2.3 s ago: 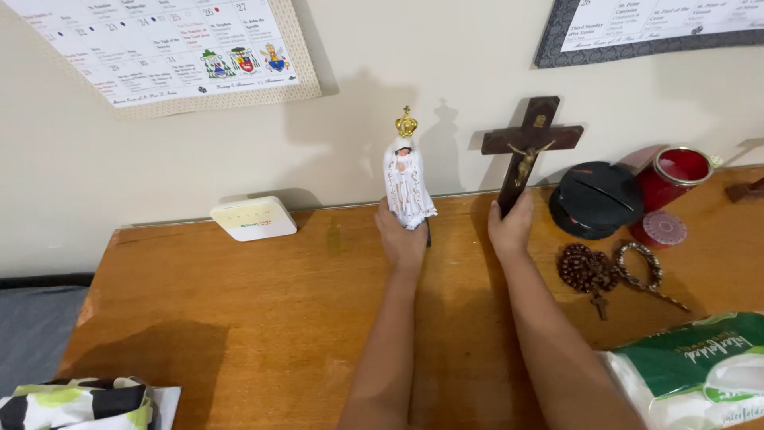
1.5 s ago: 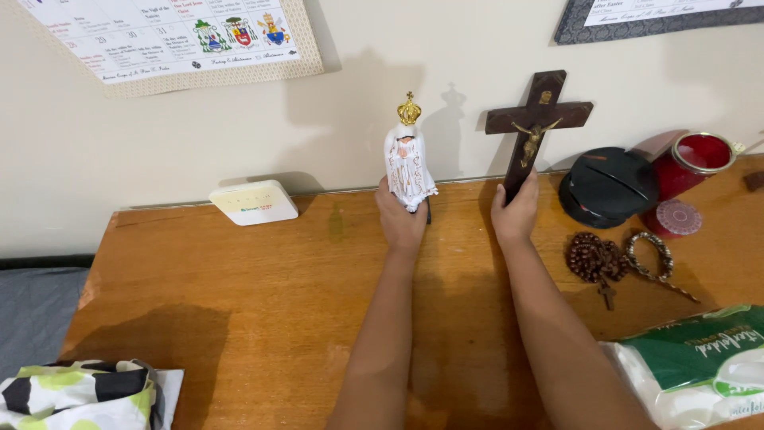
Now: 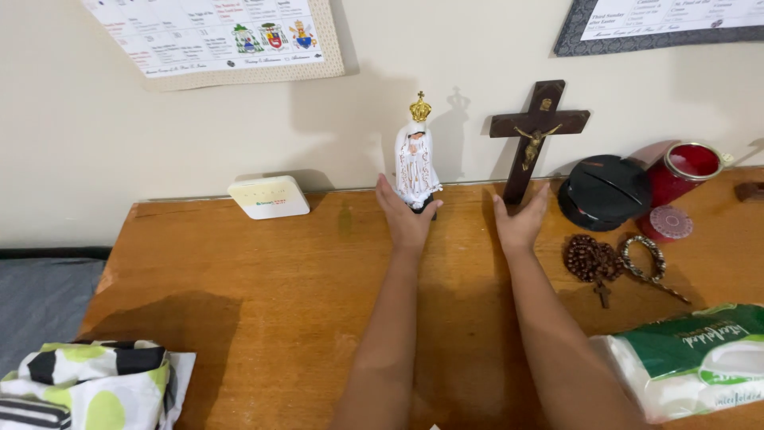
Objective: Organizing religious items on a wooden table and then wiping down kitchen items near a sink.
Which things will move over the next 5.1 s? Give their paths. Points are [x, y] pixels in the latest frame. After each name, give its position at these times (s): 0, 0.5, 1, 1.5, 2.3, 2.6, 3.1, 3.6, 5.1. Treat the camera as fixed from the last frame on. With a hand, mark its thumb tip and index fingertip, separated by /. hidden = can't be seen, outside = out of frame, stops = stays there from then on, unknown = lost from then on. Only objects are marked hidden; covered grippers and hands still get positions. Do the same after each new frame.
white crowned Virgin Mary statue: [415, 162] [414, 161] [417, 161] [417, 164] [418, 147] stops
left hand: [441, 201]/[382, 175] [430, 212]/[394, 191] [430, 213]/[397, 191] [430, 216]/[390, 196] [499, 348]/[458, 299] [536, 421]/[508, 371] outside outside outside
right hand: [495, 198]/[550, 182] [496, 210]/[541, 192] [499, 209]/[543, 193] [499, 211]/[544, 196] [498, 358]/[547, 330] outside/[589, 410] outside outside outside

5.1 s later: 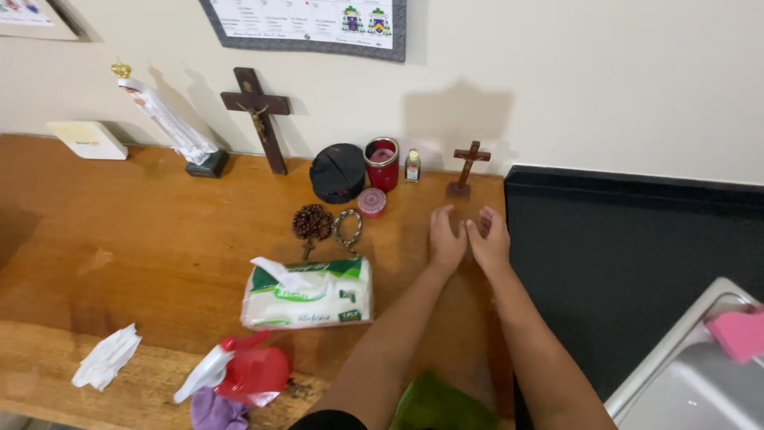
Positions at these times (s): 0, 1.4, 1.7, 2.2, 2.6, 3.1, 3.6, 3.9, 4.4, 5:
small wooden crucifix on a base: [467, 170] [387, 330] [281, 410] [142, 429] [115, 345] [145, 269] [198, 195] [222, 159] [231, 136] [229, 129]
left hand: [463, 223]/[453, 206] [379, 364]/[379, 345] outside/[274, 422] outside [129, 370]/[132, 357] [137, 292]/[143, 278] [189, 220]/[189, 206] [220, 185]/[222, 169] [232, 169]/[237, 149] [233, 163]/[239, 146]
right hand: [468, 223]/[485, 209] [380, 361]/[389, 342] outside/[279, 420] outside [106, 371]/[113, 364] [146, 288]/[155, 281] [202, 210]/[212, 204] [224, 171]/[230, 165] [230, 148]/[235, 142] [228, 149]/[229, 141]

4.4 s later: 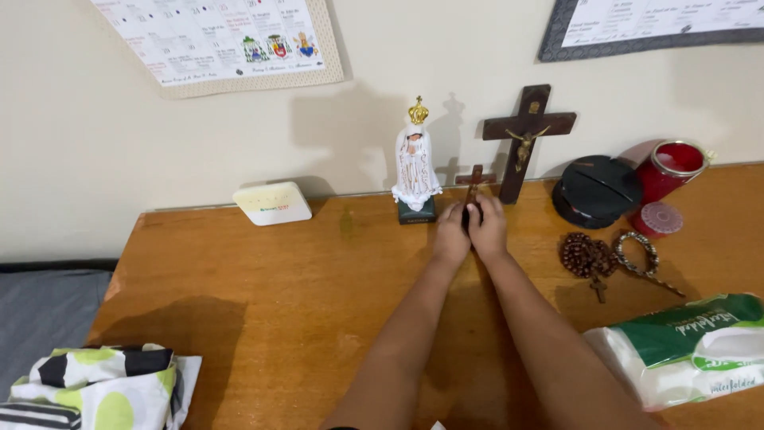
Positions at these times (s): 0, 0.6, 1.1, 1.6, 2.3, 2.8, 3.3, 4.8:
small wooden crucifix on a base: [473, 191] [472, 184] [472, 183] [471, 182] [472, 182] [473, 179] [469, 212] [469, 212]
left hand: [460, 228]/[465, 204] [458, 220]/[461, 200] [461, 218]/[455, 194] [466, 218]/[455, 197] [462, 222]/[454, 198] [464, 216]/[452, 194] [480, 318]/[476, 303] outside
right hand: [470, 206]/[474, 198] [469, 207]/[473, 197] [473, 215]/[475, 194] [473, 215]/[475, 194] [472, 215]/[476, 196] [473, 213]/[484, 193] [495, 291]/[501, 283] outside

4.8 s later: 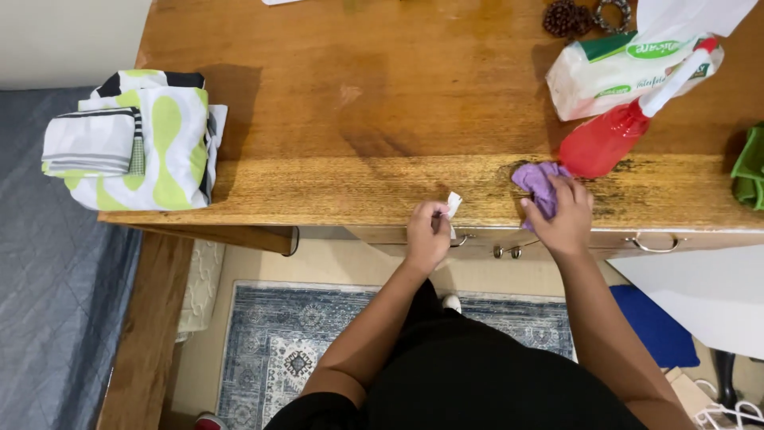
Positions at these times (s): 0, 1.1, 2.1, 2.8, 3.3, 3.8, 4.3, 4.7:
crumpled white tissue: [450, 209] [326, 136] [306, 162] [292, 147] [281, 138] [281, 163] [276, 156] [271, 150]
purple cleaning cloth: [540, 188] [358, 64] [316, 170] [304, 68] [281, 71] [296, 189] [284, 129] [293, 143]
left hand: [447, 219]/[448, 214] [294, 125]/[294, 118] [277, 151]/[276, 144] [262, 135]/[260, 129] [251, 127]/[248, 121] [257, 156]/[256, 149] [252, 148]/[250, 142] [246, 140]/[244, 134]
right hand: [526, 204]/[549, 178] [360, 67]/[357, 50] [317, 187]/[306, 176] [310, 75]/[303, 63] [278, 66]/[293, 64] [298, 210]/[295, 202] [284, 136]/[284, 132] [292, 156]/[289, 136]

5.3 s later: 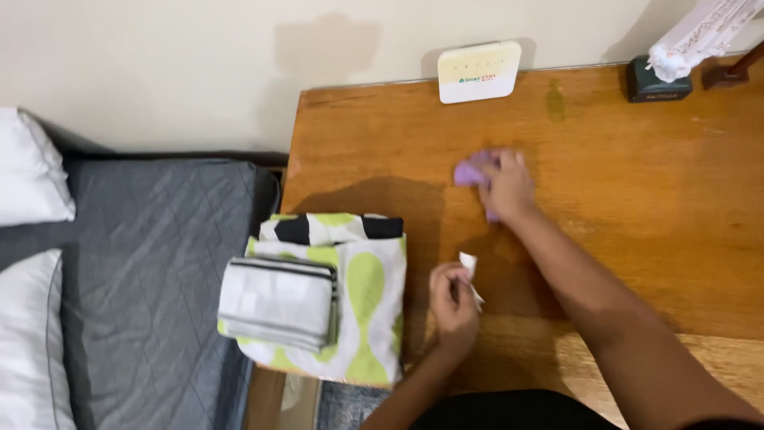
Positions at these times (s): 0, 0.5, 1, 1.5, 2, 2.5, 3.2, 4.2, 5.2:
crumpled white tissue: [469, 272] [464, 276] [457, 261] [457, 269] [473, 270] [601, 273] [654, 288] stops
purple cleaning cloth: [480, 174] [473, 148] [482, 305] [443, 124] [495, 269] [598, 319] [622, 332] stops
green and white tissue pack: hidden hidden hidden hidden hidden outside outside [685, 185] [366, 87]
left hand: [466, 282]/[469, 276] [459, 281]/[459, 264] [453, 269]/[453, 250] [449, 274]/[450, 257] [468, 273]/[473, 259] [599, 280]/[619, 274] outside [606, 200]/[586, 138] [341, 89]/[327, 74]
right hand: [484, 184]/[474, 161] [478, 155]/[468, 132] [479, 325]/[467, 310] [442, 124]/[433, 109] [491, 295]/[481, 276] [591, 336]/[588, 308] outside outside/[762, 170] [410, 65]/[417, 63]

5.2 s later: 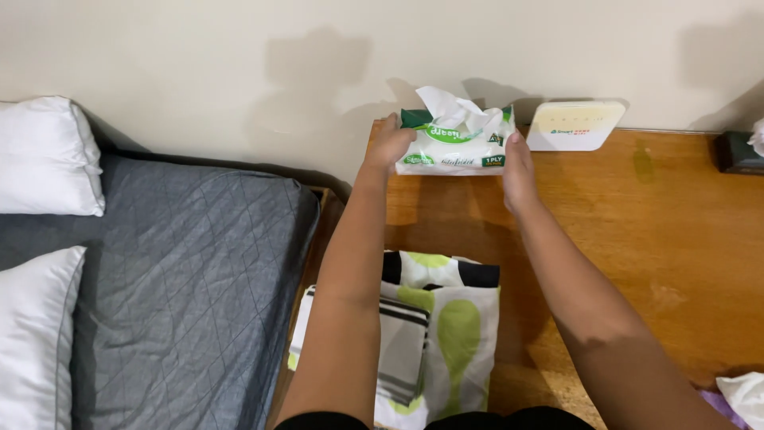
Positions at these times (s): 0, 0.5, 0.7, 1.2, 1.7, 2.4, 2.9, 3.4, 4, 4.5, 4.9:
purple cleaning cloth: [721, 408] [721, 408] [721, 408] [721, 408] [676, 411] [554, 255] [446, 183] [373, 195] [538, 269] [554, 367] outside
left hand: [416, 137]/[396, 118] [405, 129]/[387, 114] [428, 136]/[404, 116] [684, 307]/[658, 263] [673, 364]/[666, 345] [557, 299]/[549, 272] [390, 227]/[376, 216] [378, 235]/[363, 240] [464, 263]/[467, 248] [552, 357]/[553, 340] [472, 363]/[474, 347]
right hand: [516, 129]/[512, 124] [523, 140]/[523, 133] [567, 193]/[575, 175] outside outside/[687, 392] [539, 261]/[530, 234] [435, 193]/[431, 169] [371, 213]/[353, 205] [522, 273]/[502, 260] [521, 391]/[506, 360] [499, 318]/[505, 290]

